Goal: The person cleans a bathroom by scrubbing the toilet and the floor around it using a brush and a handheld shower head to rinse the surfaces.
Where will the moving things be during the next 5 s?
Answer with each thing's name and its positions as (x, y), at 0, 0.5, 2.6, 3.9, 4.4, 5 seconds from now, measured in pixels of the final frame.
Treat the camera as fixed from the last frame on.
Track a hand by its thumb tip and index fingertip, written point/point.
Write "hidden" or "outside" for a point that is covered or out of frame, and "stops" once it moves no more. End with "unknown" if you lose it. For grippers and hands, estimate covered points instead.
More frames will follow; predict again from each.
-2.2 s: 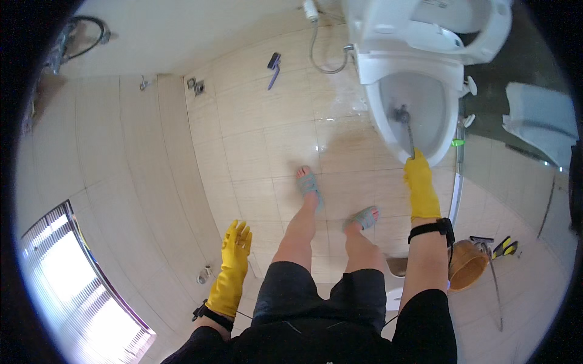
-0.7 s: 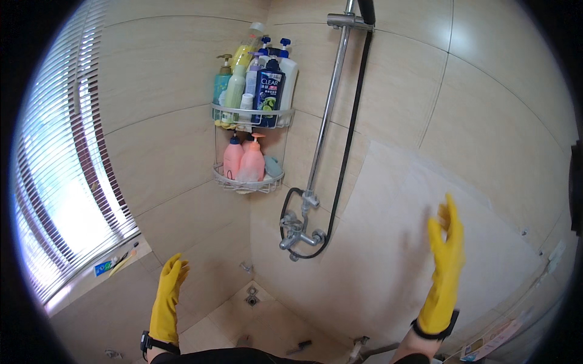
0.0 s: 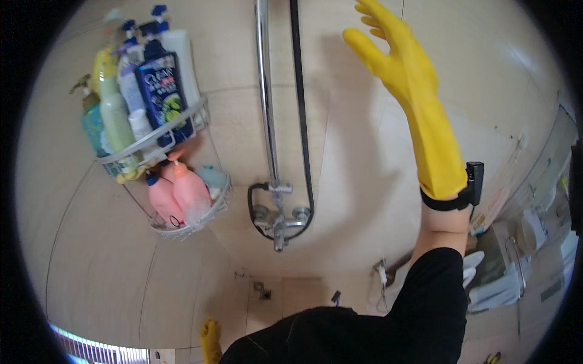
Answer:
black handheld shower head: hidden hidden (414, 2) (458, 309) (452, 303) (452, 311)
black shower hose: (303, 127) (303, 127) (330, 187) (327, 281) (319, 310) (346, 298)
chrome faucet lever: (278, 229) (278, 229) (278, 229) (273, 219) (246, 219) (237, 215)
left hand: (210, 323)/(211, 318) outside (240, 260)/(247, 253) (261, 219)/(275, 216) (252, 232)/(244, 234) (230, 218)/(219, 211)
right hand: (353, 35)/outside (415, 335)/(417, 328) (401, 17)/(403, 5) (441, 320)/(440, 322) stops

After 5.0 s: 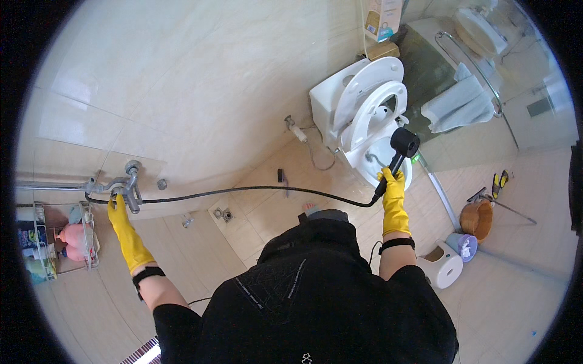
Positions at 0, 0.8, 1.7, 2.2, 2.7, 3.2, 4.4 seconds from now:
black handheld shower head: (400, 153) (426, 186) (461, 141) (467, 142) (406, 152) (369, 132) (347, 115)
black shower hose: (255, 188) (250, 239) (300, 232) (303, 215) (300, 220) (306, 189) (250, 175)
left hand: (118, 194)/(113, 196) (223, 256)/(224, 253) (275, 275)/(273, 273) (277, 259)/(283, 255) (418, 175)/(406, 165) (381, 145)/(377, 139) (354, 125)/(353, 128)
right hand: (385, 168)/(387, 168) (410, 202)/(411, 200) (447, 167)/(451, 162) (450, 167)/(454, 165) (404, 182)/(402, 173) (417, 196)/(420, 184) (422, 225)/(425, 218)

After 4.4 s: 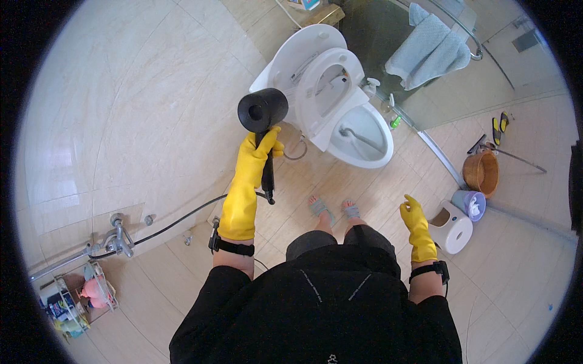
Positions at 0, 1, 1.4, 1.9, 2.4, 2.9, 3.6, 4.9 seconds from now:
black handheld shower head: (263, 122) (242, 150) (248, 142) (256, 134) (265, 155) (268, 177) (274, 173) (343, 147)
black shower hose: (182, 218) (175, 240) (173, 231) (178, 239) (187, 227) (198, 240) (199, 228) (237, 235)
left hand: (273, 131)/(277, 131) (254, 155)/(257, 157) (259, 148)/(261, 149) (267, 143)/(269, 144) (275, 161)/(277, 162) (273, 177)/(281, 176) (278, 174)/(286, 173) (359, 161)/(345, 154)
right hand: (402, 205)/(405, 195) (419, 199)/(420, 188) (424, 211)/(427, 201) (429, 206)/(431, 196) (429, 210)/(432, 200) (434, 224)/(436, 214) (432, 228)/(434, 215) (418, 193)/(414, 176)

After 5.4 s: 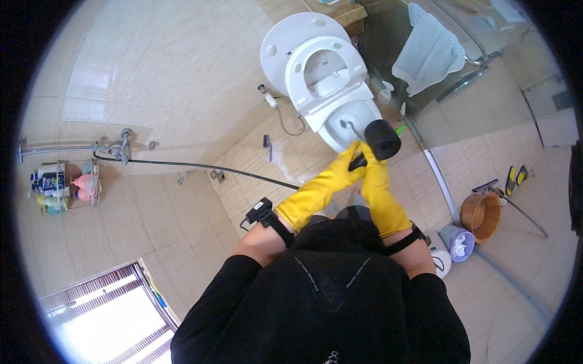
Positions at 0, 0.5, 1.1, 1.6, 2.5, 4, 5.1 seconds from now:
black handheld shower head: (378, 144) (433, 152) (454, 138) (447, 104) (453, 115) (447, 143) (442, 174)
black shower hose: (210, 167) (238, 168) (247, 176) (247, 186) (253, 177) (259, 175) (259, 176)
left hand: (361, 169)/(356, 144) (282, 189)/(275, 163) (239, 167)/(240, 168) (239, 178)/(237, 172) (240, 168)/(240, 161) (243, 167)/(243, 162) (250, 169)/(252, 163)
right hand: (366, 148)/(364, 143) (434, 145)/(424, 144) (455, 130)/(439, 129) (447, 101)/(430, 99) (453, 109)/(440, 109) (445, 134)/(436, 139) (441, 165)/(434, 171)

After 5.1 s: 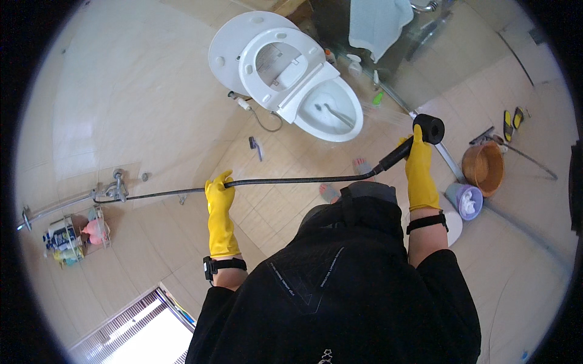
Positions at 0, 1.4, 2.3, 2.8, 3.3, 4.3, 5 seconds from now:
black handheld shower head: (421, 136) (408, 226) (394, 260) (380, 236) (375, 227) (389, 219) (395, 215)
black shower hose: (239, 183) (242, 225) (240, 241) (226, 246) (222, 246) (223, 241) (224, 242)
left hand: (228, 179)/(230, 172) (227, 231)/(228, 220) (228, 243)/(231, 234) (215, 249)/(216, 240) (212, 251)/(212, 241) (213, 248)/(214, 239) (217, 247)/(217, 238)
right hand: (418, 127)/(412, 134) (412, 221)/(401, 221) (397, 255)/(388, 251) (378, 233)/(370, 231) (371, 222)/(364, 221) (391, 214)/(378, 211) (397, 210)/(385, 208)

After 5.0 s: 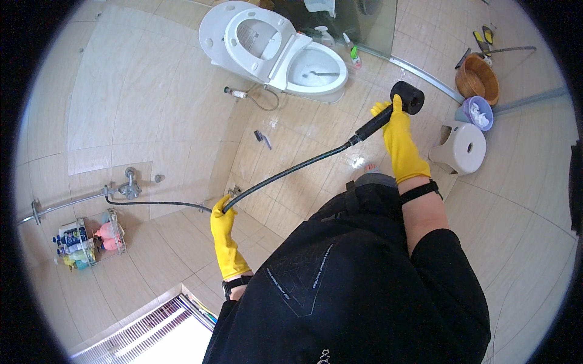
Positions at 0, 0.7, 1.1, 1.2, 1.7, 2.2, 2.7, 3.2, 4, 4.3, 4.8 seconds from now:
black handheld shower head: (399, 104) (398, 101) (394, 84) (394, 81) (394, 72) (382, 69) (384, 63) (382, 53) (312, 33) (277, 60) (271, 102)
black shower hose: (237, 198) (239, 201) (248, 201) (248, 201) (253, 196) (252, 201) (248, 205) (248, 204) (236, 187) (196, 145) (210, 165)
left hand: (229, 205)/(229, 195) (234, 206)/(233, 194) (241, 207)/(240, 193) (242, 207)/(242, 193) (248, 199)/(247, 187) (247, 206)/(245, 192) (242, 213)/(239, 200) (244, 210)/(239, 198) (263, 176)/(257, 164) (280, 100)/(265, 82) (276, 110)/(275, 113)
right hand: (397, 96)/(387, 103) (393, 93)/(386, 101) (386, 80)/(384, 88) (385, 78)/(384, 86) (381, 74)/(383, 78) (371, 72)/(371, 73) (381, 63)/(369, 67) (379, 54)/(365, 57) (304, 41)/(305, 44) (269, 72)/(275, 69) (314, 88)/(313, 78)

